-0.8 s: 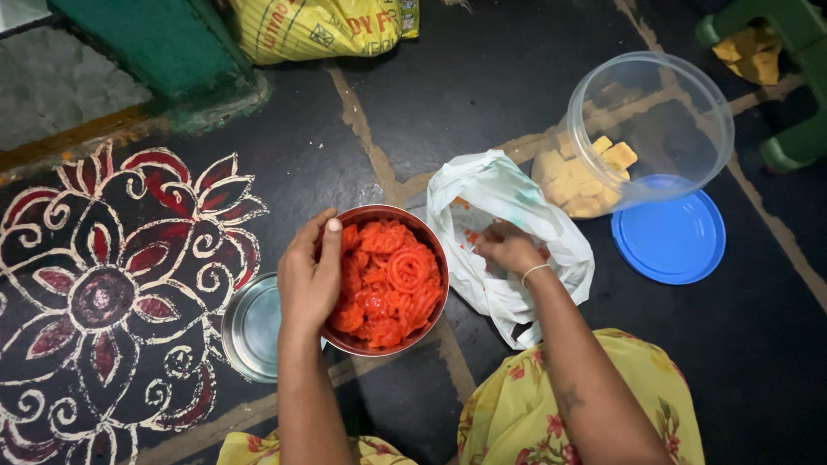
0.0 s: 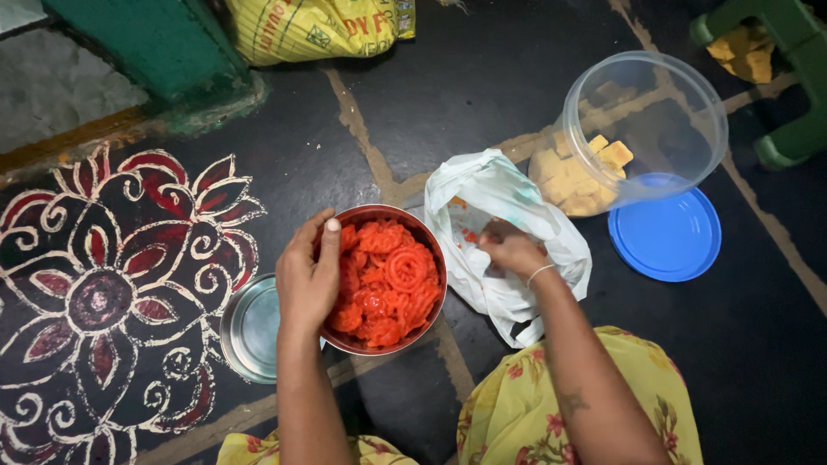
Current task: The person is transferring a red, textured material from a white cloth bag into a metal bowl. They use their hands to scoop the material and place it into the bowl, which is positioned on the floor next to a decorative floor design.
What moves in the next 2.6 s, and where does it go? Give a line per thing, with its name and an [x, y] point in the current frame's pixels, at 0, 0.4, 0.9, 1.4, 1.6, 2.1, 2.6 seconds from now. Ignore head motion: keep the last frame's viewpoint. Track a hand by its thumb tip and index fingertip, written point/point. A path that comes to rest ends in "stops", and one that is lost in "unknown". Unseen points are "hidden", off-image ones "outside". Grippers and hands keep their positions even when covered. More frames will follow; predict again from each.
small handful of red jalebi pieces: hidden hidden hidden [511, 267] [449, 257] hidden hidden
right hand: [485, 247]/[485, 246] [485, 269]/[488, 262] [485, 264]/[488, 264] [511, 257]/[508, 247] [431, 267]/[430, 259] [378, 284]/[379, 277] [491, 248]/[488, 239]

